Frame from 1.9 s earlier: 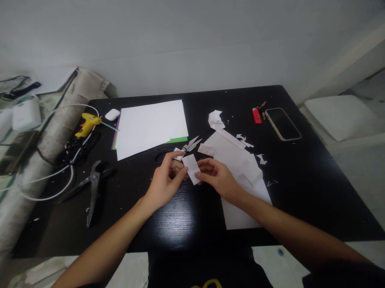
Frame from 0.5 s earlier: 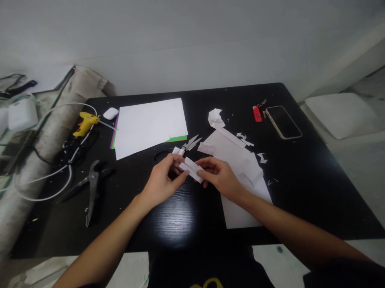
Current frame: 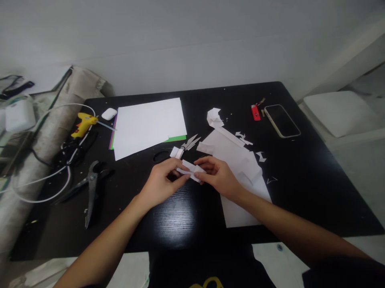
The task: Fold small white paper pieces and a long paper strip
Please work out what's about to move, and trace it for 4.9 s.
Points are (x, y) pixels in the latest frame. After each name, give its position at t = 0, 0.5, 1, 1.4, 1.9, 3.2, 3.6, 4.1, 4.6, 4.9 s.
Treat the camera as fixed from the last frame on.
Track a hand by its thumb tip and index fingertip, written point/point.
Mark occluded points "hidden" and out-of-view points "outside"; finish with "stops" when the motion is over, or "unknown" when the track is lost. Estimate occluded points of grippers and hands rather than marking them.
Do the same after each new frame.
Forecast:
folded white paper piece: (191, 170) (193, 171) (194, 171) (193, 171) (188, 164) (195, 176) (192, 172) (192, 173) (193, 173) (195, 177)
left hand: (188, 175)/(189, 171) (190, 176)/(192, 173) (188, 176)/(193, 174) (187, 176)/(192, 176) (179, 165)/(180, 164) (187, 175)/(188, 171) (181, 170)/(183, 167) (181, 172)/(184, 172) (181, 173)/(186, 175) (182, 176)/(188, 178)
right hand: (193, 175)/(194, 164) (193, 176)/(194, 169) (192, 175)/(194, 169) (194, 174)/(192, 167) (197, 179)/(192, 171) (192, 176)/(192, 176) stops

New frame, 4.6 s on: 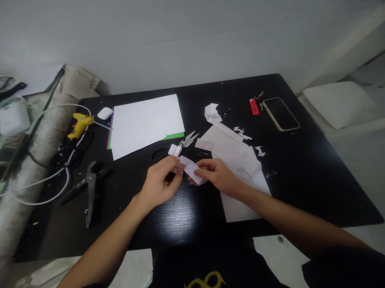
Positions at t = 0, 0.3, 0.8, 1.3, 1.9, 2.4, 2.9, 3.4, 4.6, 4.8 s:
left hand: (180, 171)/(185, 173) (181, 173)/(187, 175) (181, 176)/(191, 176) (181, 172)/(187, 170) (181, 171)/(187, 170) (183, 173)/(189, 172) (183, 173)/(190, 175) (182, 175)/(191, 176) (187, 169)/(185, 167) (182, 169)/(182, 165)
right hand: (191, 172)/(190, 172) (190, 175)/(189, 172) (189, 174)/(189, 172) (188, 175)/(188, 171) (190, 177)/(188, 172) (190, 177)/(189, 173) (190, 174)/(190, 171) (193, 171)/(191, 168) (191, 172)/(192, 165) (189, 196)/(187, 159)

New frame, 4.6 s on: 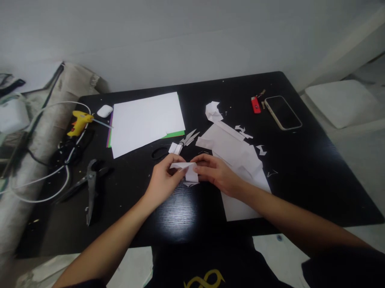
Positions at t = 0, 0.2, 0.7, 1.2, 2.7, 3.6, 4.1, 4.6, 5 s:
folded white paper piece: (189, 171) (185, 171) (188, 171) (190, 172) (195, 158) (190, 162) stops
left hand: (187, 167)/(185, 165) (183, 168)/(182, 164) (186, 165)/(185, 158) (188, 165)/(188, 162) (193, 171)/(190, 160) (189, 171)/(187, 171) (189, 169)/(186, 174) stops
right hand: (192, 171)/(192, 163) (189, 195)/(187, 157) (189, 177)/(190, 164) (189, 172)/(191, 167) (193, 168)/(199, 155) (193, 167)/(194, 161) (192, 170)/(197, 166) (191, 170)/(196, 167) (191, 171)/(193, 169)

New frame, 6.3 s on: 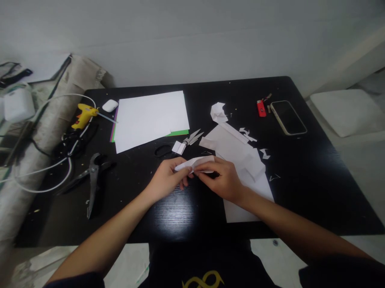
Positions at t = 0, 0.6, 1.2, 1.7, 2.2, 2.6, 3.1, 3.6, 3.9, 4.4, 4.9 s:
folded white paper piece: (194, 164) (193, 164) (194, 163) (194, 163) (194, 163) (194, 162) (197, 159) (198, 159) (198, 156) (194, 169) (197, 159)
right hand: (198, 170)/(194, 171) (198, 170)/(195, 170) (199, 169)/(195, 169) (199, 169)/(195, 169) (199, 169)/(194, 168) (199, 169)/(198, 164) (195, 169)/(201, 154) (197, 167)/(199, 162) (199, 162)/(203, 155) (200, 164)/(201, 163) (200, 161)/(200, 160)

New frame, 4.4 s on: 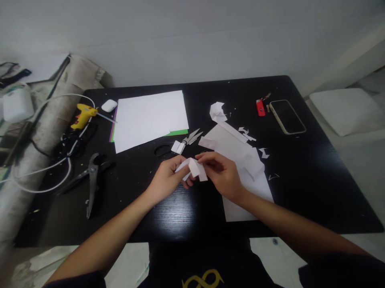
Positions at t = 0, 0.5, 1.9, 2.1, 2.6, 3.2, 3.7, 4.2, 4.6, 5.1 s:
folded white paper piece: (193, 168) (197, 158) (196, 169) (197, 169) (192, 173) (192, 177) (191, 177) (190, 177) (191, 171) (189, 167)
left hand: (196, 165)/(192, 171) (195, 165)/(193, 172) (194, 171)/(194, 175) (196, 172)/(195, 176) (194, 176)/(196, 175) (192, 174)/(191, 179) (186, 177)/(191, 179) (187, 174)/(190, 182) (196, 168)/(194, 176) (194, 165)/(192, 170)
right hand: (199, 163)/(200, 163) (199, 160)/(199, 160) (196, 170)/(201, 166) (197, 169)/(205, 167) (197, 180)/(195, 165) (194, 168)/(191, 163) (193, 168)/(190, 163) (193, 167)/(190, 164) (195, 164)/(193, 162) (195, 163)/(193, 162)

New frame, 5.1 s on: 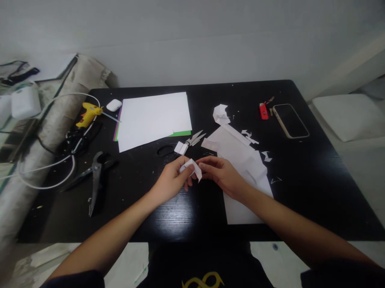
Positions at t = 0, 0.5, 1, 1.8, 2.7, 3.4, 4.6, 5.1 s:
folded white paper piece: (192, 168) (191, 173) (190, 174) (189, 173) (192, 178) (195, 169) stops
left hand: (197, 166)/(195, 171) (193, 177)/(194, 173) (192, 181)/(195, 174) (190, 176)/(195, 172) (193, 174)/(194, 167) (195, 169)/(195, 160) (193, 166)/(187, 155) (190, 167)/(194, 167)
right hand: (198, 164)/(196, 163) (197, 168)/(197, 163) (197, 169)/(198, 164) (196, 170)/(198, 165) (195, 169)/(196, 167) (201, 161)/(201, 163) (199, 169)/(203, 153) (203, 168)/(204, 158)

